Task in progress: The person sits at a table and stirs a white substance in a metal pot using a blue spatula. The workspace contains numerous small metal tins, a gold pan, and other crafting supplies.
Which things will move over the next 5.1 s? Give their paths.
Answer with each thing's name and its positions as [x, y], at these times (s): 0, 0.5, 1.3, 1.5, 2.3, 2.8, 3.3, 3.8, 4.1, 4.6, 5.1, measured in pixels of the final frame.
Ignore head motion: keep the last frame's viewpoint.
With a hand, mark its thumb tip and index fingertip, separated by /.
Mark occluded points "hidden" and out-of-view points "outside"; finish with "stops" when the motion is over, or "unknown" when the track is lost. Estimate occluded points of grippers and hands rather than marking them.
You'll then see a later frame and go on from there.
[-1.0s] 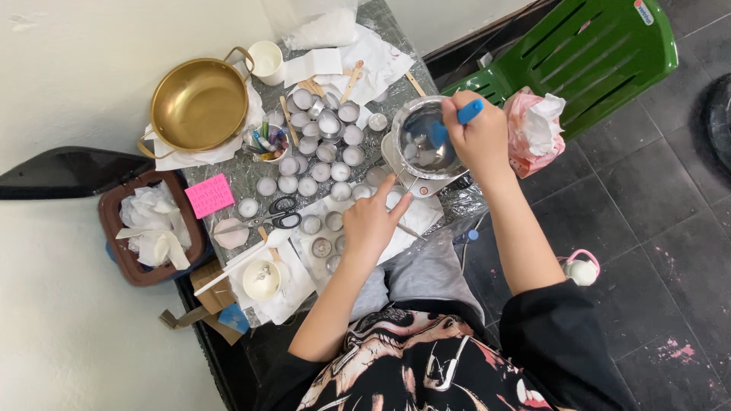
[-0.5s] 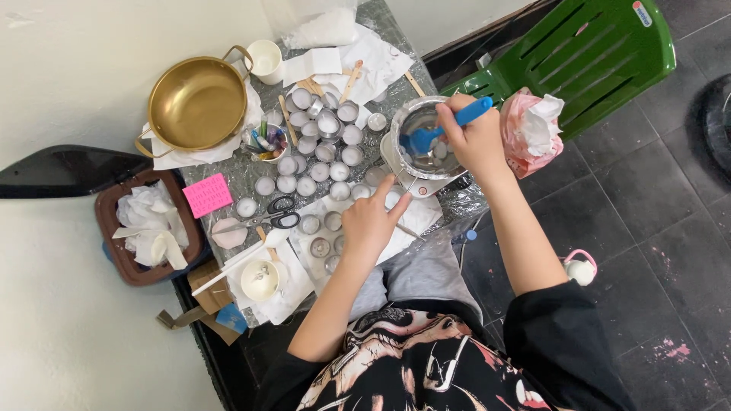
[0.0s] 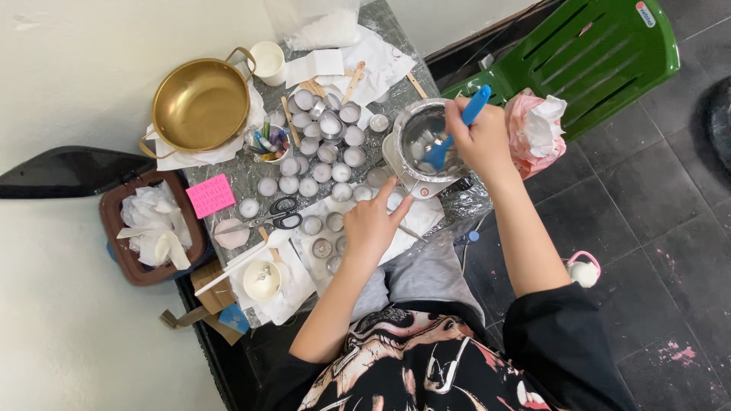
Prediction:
blue spatula: [457, 127] [467, 120] [468, 118] [457, 120] [453, 123] [457, 125] [453, 127] [453, 128] [452, 128] [472, 160] [475, 172]
right hand: [457, 93]/[464, 113] [453, 96]/[462, 113] [447, 102]/[449, 117] [450, 102]/[451, 123] [451, 101]/[450, 124] [457, 94]/[456, 118] [445, 103]/[445, 124] [446, 103]/[447, 123] [443, 106]/[444, 126] [474, 133]/[469, 150] [478, 149]/[472, 166]

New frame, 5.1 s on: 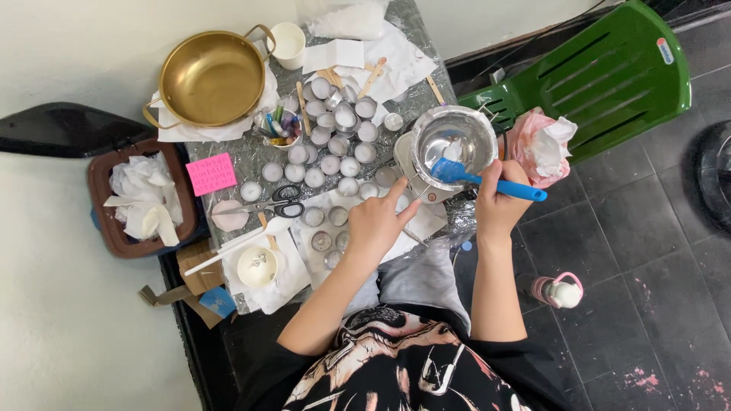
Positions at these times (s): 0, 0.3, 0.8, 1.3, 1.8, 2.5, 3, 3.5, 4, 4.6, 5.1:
blue spatula: [488, 183] [485, 184] [485, 183] [486, 184] [487, 183] [491, 172] stops
left hand: [418, 203]/[402, 179] [418, 203]/[403, 179] [417, 202]/[403, 178] [418, 201]/[404, 178] [419, 201]/[404, 177] [419, 202]/[404, 178] [419, 197]/[403, 172] [423, 203]/[406, 177] [420, 206]/[403, 172] [417, 207]/[400, 171] [396, 206]/[367, 161]
right hand: [495, 160]/[486, 177] [494, 161]/[486, 178] [491, 161]/[487, 181] [492, 161]/[488, 181] [491, 159]/[489, 181] [497, 155]/[499, 168] [508, 179]/[528, 171] [467, 200]/[485, 193] [470, 199]/[486, 194] [470, 199]/[489, 192] [494, 198]/[506, 193]

